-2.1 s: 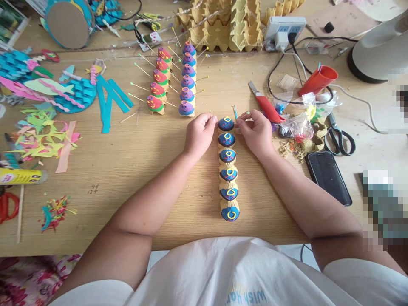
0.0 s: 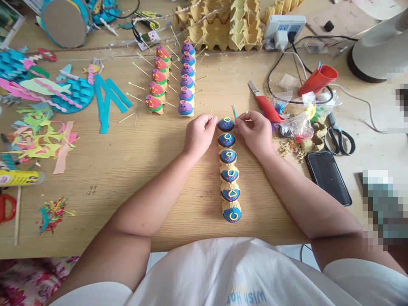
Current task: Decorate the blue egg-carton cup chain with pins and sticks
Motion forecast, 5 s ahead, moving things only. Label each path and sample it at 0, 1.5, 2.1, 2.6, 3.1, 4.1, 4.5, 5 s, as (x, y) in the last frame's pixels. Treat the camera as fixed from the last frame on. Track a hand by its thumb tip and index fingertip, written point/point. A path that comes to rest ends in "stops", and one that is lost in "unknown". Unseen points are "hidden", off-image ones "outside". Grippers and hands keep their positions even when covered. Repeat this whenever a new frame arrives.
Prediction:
toothpick with pale green clay tip: (214, 116) (209, 117) (223, 119) (223, 120) (226, 116) (205, 115) (206, 116) (208, 117)
left hand: (216, 116)/(216, 127) (207, 104)/(213, 111) (224, 118)/(228, 121) (214, 112)/(216, 116) (214, 107)/(219, 111) (206, 111)/(205, 118) stops
right hand: (236, 121)/(237, 124) (249, 116)/(253, 97) (232, 126)/(230, 124) (233, 127)/(231, 127) (235, 124)/(233, 122) (240, 128)/(240, 113) (235, 131)/(235, 120) (235, 131)/(234, 127)

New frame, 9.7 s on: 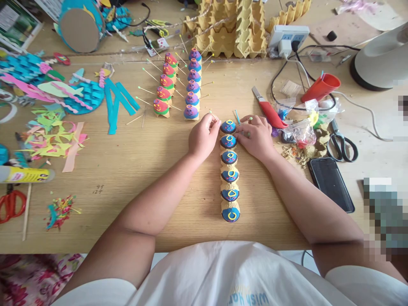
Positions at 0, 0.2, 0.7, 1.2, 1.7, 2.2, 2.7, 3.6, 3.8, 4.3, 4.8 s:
right hand: (235, 133)/(234, 132) (235, 133)/(234, 132) (235, 132)/(233, 132) (234, 133)/(233, 132) (235, 133)/(233, 132) (235, 133)/(233, 132) (234, 133)/(233, 132) (235, 133)/(234, 132) (235, 133)/(234, 132) (236, 132)/(235, 131) (240, 130)/(239, 125)

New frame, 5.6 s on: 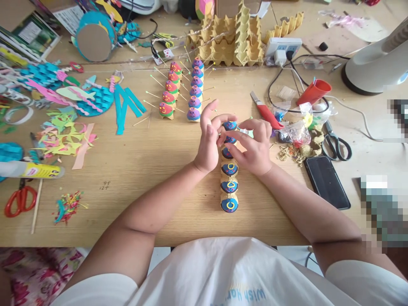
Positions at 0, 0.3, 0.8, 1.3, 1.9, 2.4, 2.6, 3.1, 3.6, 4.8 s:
blue egg-carton cup chain: (229, 166) (229, 166) (229, 166) (229, 166) (229, 166) (229, 166) (229, 166) (229, 166) (229, 164) (232, 146)
thin wooden toothpick: hidden hidden hidden hidden hidden hidden hidden hidden (239, 143) (242, 132)
left hand: (206, 122)/(219, 99) (226, 131)/(229, 104) (226, 139)/(233, 110) (236, 131)/(236, 126) (226, 129)/(223, 128) (223, 128)/(221, 126) (214, 121)/(215, 120) (212, 118)/(214, 126) (220, 125)/(218, 135) (223, 123)/(221, 133)
right hand: (227, 142)/(225, 132) (225, 144)/(222, 137) (230, 132)/(227, 133) (238, 127)/(231, 133) (249, 138)/(254, 142) (244, 137)/(255, 141) (245, 137)/(251, 139) (248, 148)/(247, 152) (244, 146)/(240, 149) (239, 133)/(240, 134)

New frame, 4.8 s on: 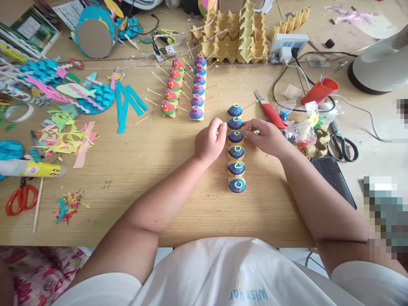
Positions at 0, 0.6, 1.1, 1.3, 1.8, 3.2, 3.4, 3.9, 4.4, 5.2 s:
thin wooden toothpick: (245, 131) (250, 125) (253, 124) (250, 125) (241, 131) (241, 132) (244, 129) (247, 125) stops
left hand: (226, 122)/(224, 132) (226, 116)/(223, 123) (229, 117)/(226, 127) (226, 114)/(224, 132) (241, 126)/(235, 136) (241, 128)/(238, 134) (240, 127)/(238, 132) (238, 124)/(236, 130) (239, 125)/(237, 130) (239, 125)/(240, 123)
right hand: (243, 132)/(244, 133) (252, 119)/(251, 122) (258, 121)/(255, 112) (257, 122)/(248, 120) (236, 137)/(235, 131) (242, 135)/(238, 135) (245, 132)/(240, 134) (249, 129)/(248, 138) (241, 133)/(241, 133) (251, 126)/(246, 139)

